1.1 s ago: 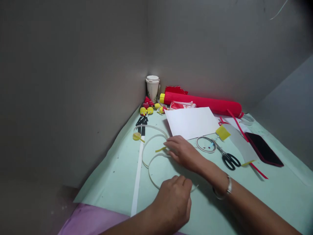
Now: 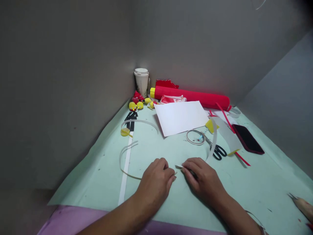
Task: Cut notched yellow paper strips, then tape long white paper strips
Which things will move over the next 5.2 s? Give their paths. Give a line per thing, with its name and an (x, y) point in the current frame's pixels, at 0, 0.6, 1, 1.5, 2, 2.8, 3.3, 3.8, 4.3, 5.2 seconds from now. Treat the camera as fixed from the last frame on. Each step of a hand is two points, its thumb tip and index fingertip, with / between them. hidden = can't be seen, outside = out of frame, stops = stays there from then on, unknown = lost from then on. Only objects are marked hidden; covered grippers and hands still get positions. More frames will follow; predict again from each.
yellow and white paper strip: (123, 171) (135, 168) (133, 166) (132, 165) (133, 170) (135, 166) stops
yellow and white paper strip: (214, 144) (201, 165) (202, 166) (202, 168) (202, 165) (203, 167) (220, 169) (215, 172) (220, 170) (220, 170)
left hand: (173, 177)/(174, 180) (169, 176)/(171, 174) (168, 174)/(170, 173) (168, 173)/(170, 175) (171, 172)/(172, 177) (173, 178)/(176, 176) (169, 186)/(176, 173) (166, 188)/(175, 174) (168, 189)/(177, 174) (174, 196)/(175, 175)
right hand: (186, 169)/(182, 168) (187, 172)/(181, 168) (187, 173)/(181, 169) (186, 175)/(180, 171) (185, 175)/(179, 174) (187, 177)/(180, 176) (202, 151)/(195, 154) (221, 144)/(217, 146) (191, 169)/(186, 166) (185, 177)/(176, 172)

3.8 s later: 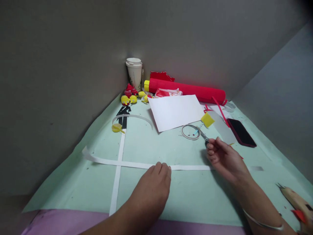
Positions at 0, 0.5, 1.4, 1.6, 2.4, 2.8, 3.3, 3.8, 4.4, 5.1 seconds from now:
left hand: (160, 185)/(169, 170) (162, 186)/(171, 170) (168, 194)/(169, 172) (167, 193)/(169, 173) (169, 191)/(169, 172) (168, 191)/(170, 171) (169, 192)/(171, 172) (168, 192)/(170, 172) (169, 191)/(170, 172) (165, 190)/(170, 172)
right hand: (216, 139)/(212, 141) (186, 165)/(181, 163) (179, 174)/(170, 169) (179, 174)/(171, 168) (179, 174)/(171, 169) (180, 174)/(171, 169) (180, 174)/(171, 169) (180, 174)/(171, 170) (187, 165)/(181, 161) (180, 172)/(173, 170)

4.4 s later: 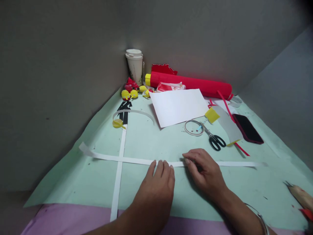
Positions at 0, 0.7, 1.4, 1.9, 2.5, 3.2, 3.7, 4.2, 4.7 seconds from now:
right hand: (189, 161)/(182, 157) (182, 169)/(174, 166) (181, 170)/(173, 166) (182, 170)/(174, 167) (182, 170)/(175, 167) (184, 167)/(176, 162) (188, 168)/(179, 168) (190, 168)/(180, 169) (193, 135)/(190, 134)

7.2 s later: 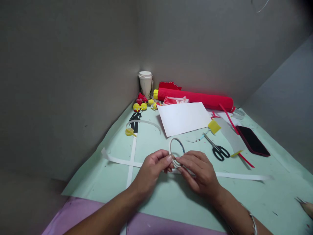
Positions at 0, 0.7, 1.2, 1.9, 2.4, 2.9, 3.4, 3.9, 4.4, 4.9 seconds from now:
thin roll of white tape: (178, 151) (173, 153) (175, 155) (177, 155) (178, 156) (183, 153) (184, 154) (185, 154) (186, 159) (197, 161)
left hand: (172, 156)/(173, 165) (162, 147)/(163, 155) (166, 148)/(168, 154) (170, 151)/(174, 157) (171, 151)/(173, 161) (174, 157)/(171, 153) (174, 160)/(173, 159) (174, 159)/(172, 161) (173, 160)/(170, 164) (177, 164)/(172, 169)
right hand: (182, 168)/(177, 162) (182, 170)/(177, 164) (185, 168)/(178, 164) (185, 168)/(179, 165) (184, 171)/(178, 168) (184, 168)/(179, 165) (183, 170)/(177, 163) (183, 171)/(176, 164) (187, 166)/(180, 154) (196, 174)/(187, 164)

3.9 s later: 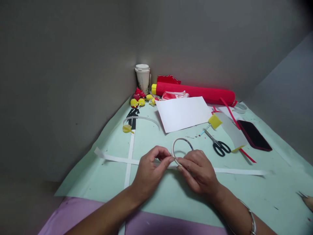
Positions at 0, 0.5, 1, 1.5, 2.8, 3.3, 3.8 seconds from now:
yellow and white paper strip: (224, 170) (224, 170) (224, 170) (224, 170) (243, 173) (244, 171) (227, 171)
thin roll of white tape: (183, 152) (185, 157) (196, 159) (196, 163) (190, 168) (196, 161) (225, 151)
left hand: (172, 157)/(170, 159) (171, 157)/(168, 162) (175, 162)/(170, 167) (169, 160)/(165, 166) (166, 166)/(164, 170) (168, 179)/(172, 171) (176, 191)/(171, 171)
right hand: (182, 168)/(174, 161) (186, 164)/(178, 151) (195, 173)/(185, 162) (195, 171)/(182, 164) (192, 170)/(182, 166) (193, 162)/(187, 159) (242, 138)/(232, 135)

